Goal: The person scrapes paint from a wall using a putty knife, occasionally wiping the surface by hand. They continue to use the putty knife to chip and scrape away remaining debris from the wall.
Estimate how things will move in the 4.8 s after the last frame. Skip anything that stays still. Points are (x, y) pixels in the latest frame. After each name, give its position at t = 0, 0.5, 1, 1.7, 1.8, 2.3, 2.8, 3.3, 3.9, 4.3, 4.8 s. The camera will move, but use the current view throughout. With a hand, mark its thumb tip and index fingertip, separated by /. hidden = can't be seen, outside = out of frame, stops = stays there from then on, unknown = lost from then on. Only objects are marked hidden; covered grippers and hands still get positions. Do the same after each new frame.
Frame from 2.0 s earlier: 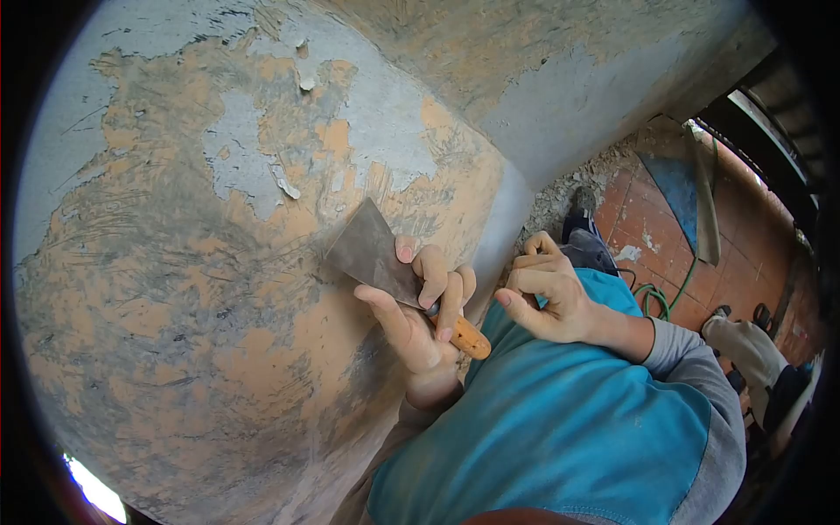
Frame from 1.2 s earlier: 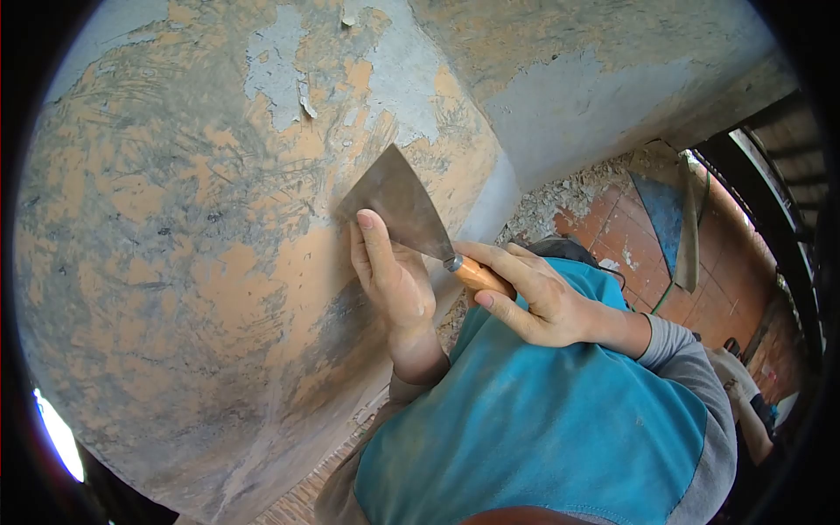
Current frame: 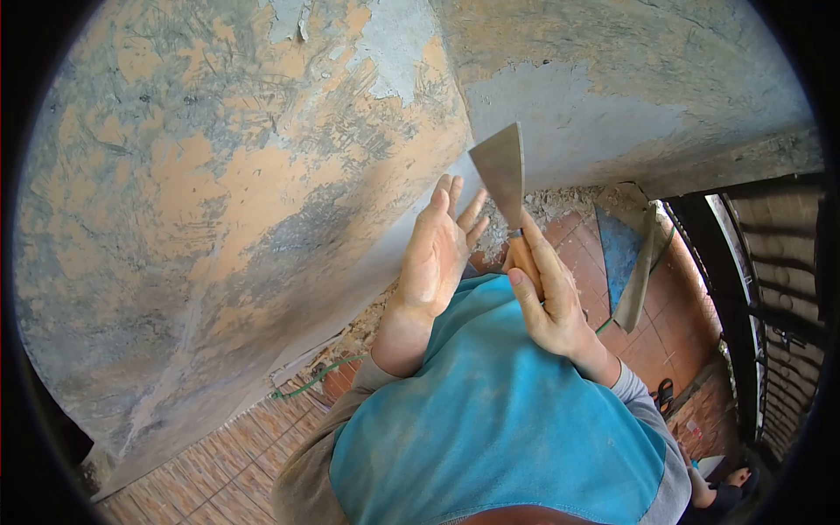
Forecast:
putty knife with orange wooden handle: (507, 194) (338, 167) (336, 161) (345, 120) (344, 123) (337, 117) (355, 94) (356, 63) (357, 125) (364, 97) (353, 111)
left hand: (424, 189)/(461, 169) (343, 164)/(369, 129) (345, 129)/(366, 116) (347, 140)/(362, 118) (351, 132)/(366, 110) (348, 123)/(331, 136) (359, 102)/(367, 99) (366, 74)/(351, 84) (363, 137)/(384, 127) (367, 114)/(381, 96) (354, 113)/(388, 103)
right hand: (514, 271)/(527, 209) (335, 273)/(345, 207) (245, 288)/(281, 221) (237, 258)/(289, 262) (239, 248)/(299, 254) (234, 248)/(301, 258) (246, 214)/(292, 219) (240, 171)/(297, 191) (253, 250)/(309, 263) (247, 219)/(305, 237) (266, 252)/(318, 263)

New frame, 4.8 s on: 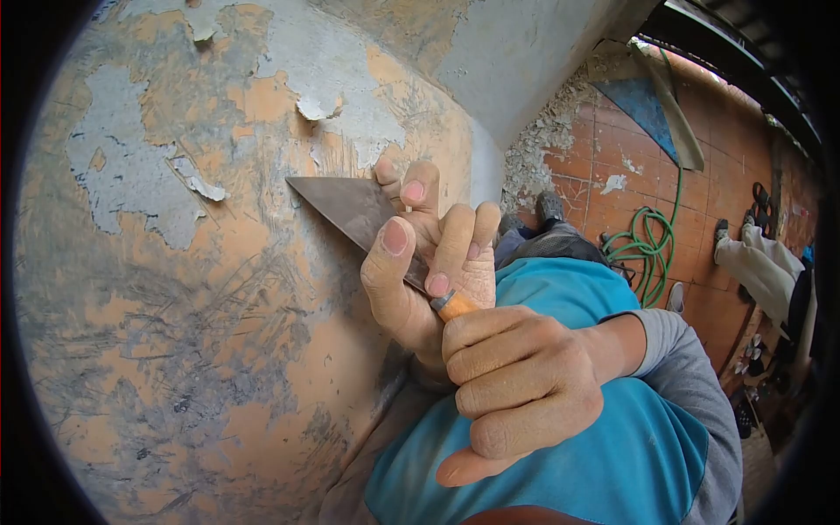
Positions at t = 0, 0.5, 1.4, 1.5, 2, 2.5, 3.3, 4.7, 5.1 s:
putty knife with orange wooden handle: (371, 223) (375, 166) (373, 169) (378, 177) (420, 197) (428, 208) (421, 197) (413, 253) (406, 223)
left hand: (374, 223)/(396, 167) (403, 184)/(389, 116) (406, 177)/(406, 144) (349, 191)/(412, 164) (368, 202)/(434, 184) (392, 259)/(419, 180) (361, 218)/(420, 211) (374, 329)/(374, 196) (456, 305)/(418, 232)
right hand: (431, 468)/(492, 425) (376, 446)/(454, 405) (452, 415)/(500, 363) (459, 432)/(500, 377) (472, 384)/(509, 345) (479, 396)/(516, 352) (433, 394)/(481, 360) (431, 397)/(474, 369) (414, 338)/(447, 338)

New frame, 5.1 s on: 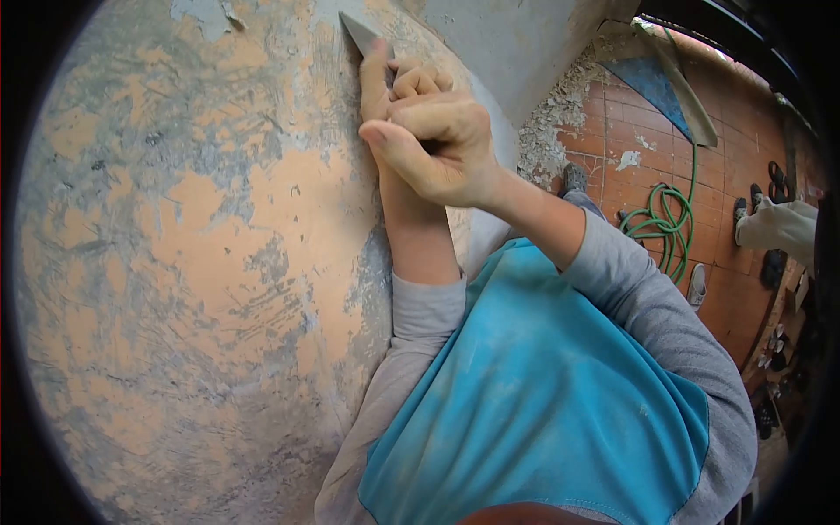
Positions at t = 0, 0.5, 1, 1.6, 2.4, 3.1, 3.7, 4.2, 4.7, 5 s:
putty knife with orange wooden handle: (367, 46) (426, 74) (468, 33) (322, 30) outside outside outside outside (302, 76) (267, 126)
left hand: (419, 128)/(385, 74) (436, 71)/(472, 61) (401, 80)/(421, 66) (482, 87)/(492, 88) (493, 61)/(482, 53) (492, 65)/(480, 53) (492, 45)/(479, 34) (425, 11)/(349, 40) (274, 59)/(299, 20) (261, 77)/(264, 46)
right hand: (375, 152)/(416, 176) (495, 113)/(484, 111) (501, 72)/(490, 62) (373, 8)/(357, 4) outside outside outside outside (423, 109)/(349, 39) (379, 165)/(319, 97)

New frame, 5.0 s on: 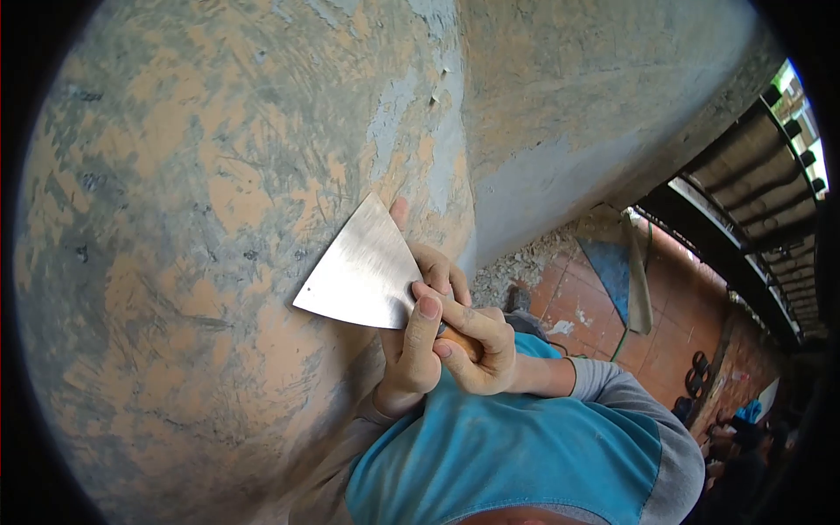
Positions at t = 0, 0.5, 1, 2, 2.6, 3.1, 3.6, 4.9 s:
putty knife with orange wooden handle: (378, 286) (377, 278) (390, 266) (427, 213) (431, 212) (429, 204) (425, 206) (432, 200)
left hand: (422, 292)/(399, 207) (344, 338)/(418, 236) (384, 310)/(442, 238) (393, 233)/(460, 221) (407, 231)/(475, 219) (443, 239)/(445, 173) (441, 224)/(448, 171) (396, 203)/(469, 194)
right hand: (429, 346)/(419, 286) (427, 343)/(421, 287) (439, 332)/(429, 276) (455, 288)/(452, 242) (461, 292)/(461, 236) (463, 288)/(457, 234) (465, 290)/(459, 235) (473, 279)/(465, 217)

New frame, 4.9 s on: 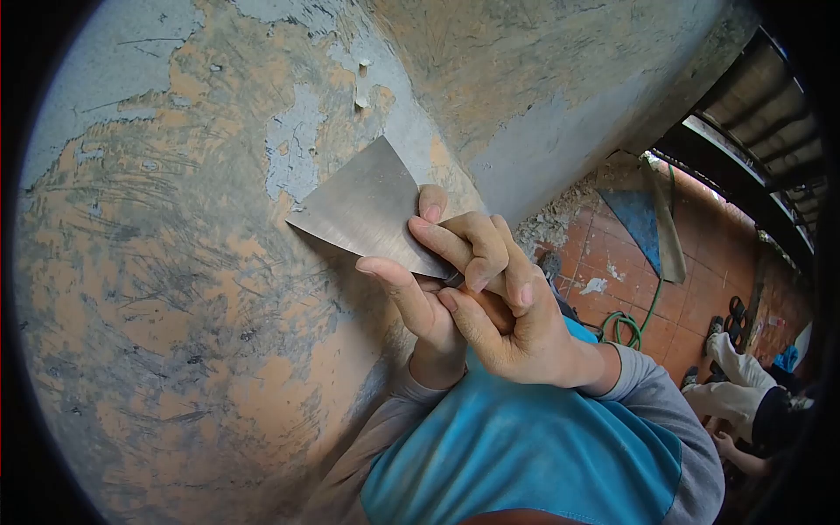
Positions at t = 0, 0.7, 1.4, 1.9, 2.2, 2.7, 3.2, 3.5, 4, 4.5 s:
putty knife with orange wooden handle: (387, 226) (374, 189) (365, 159) (478, 276) (471, 332) (373, 464) (338, 478) (342, 484) (400, 454) (407, 460)
left hand: (338, 247)/(435, 205) (317, 230)/(420, 158) (294, 187)/(413, 131) (470, 315)/(495, 272) (457, 391)/(452, 388) (426, 487)/(419, 494) (400, 496)/(394, 495) (414, 486)/(410, 489) (458, 432)/(458, 434) (408, 507)/(401, 519)
right hand: (455, 304)/(433, 236) (438, 270)/(420, 213) (435, 241)/(428, 215) (523, 315)/(499, 248) (507, 332)/(498, 326) (385, 473)/(395, 458) (338, 482)/(340, 473) (337, 485)/(348, 484) (416, 462)/(413, 457) (426, 462)/(429, 458)

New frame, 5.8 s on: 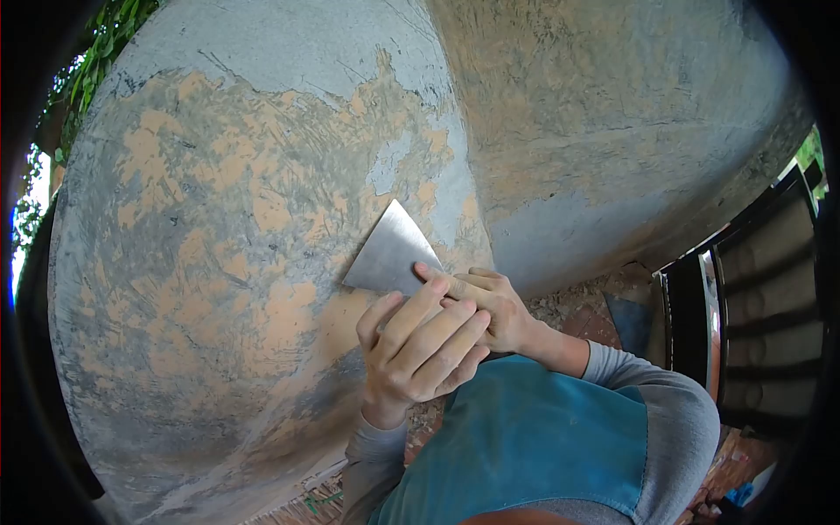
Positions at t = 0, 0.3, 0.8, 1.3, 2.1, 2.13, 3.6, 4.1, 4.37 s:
putty knife with orange wooden handle: (404, 261) (396, 257) (389, 257) (383, 202) (414, 138) (417, 142) (460, 138) (276, 165) (231, 182)
left hand: (494, 352)/(477, 313) (511, 311)/(468, 267) (509, 311)/(456, 278) (533, 286)/(460, 249) (578, 252)/(482, 214) (582, 249)/(486, 214) (581, 182)/(530, 212) (482, 245)/(409, 263) (401, 253)/(359, 262)
right hand: (448, 304)/(427, 263) (441, 317)/(443, 303) (436, 326)/(442, 313) (440, 297)/(447, 285) (497, 248)/(469, 234) (500, 244)/(472, 233) (534, 211)/(529, 236) (418, 257)/(410, 268) (367, 269)/(367, 293)

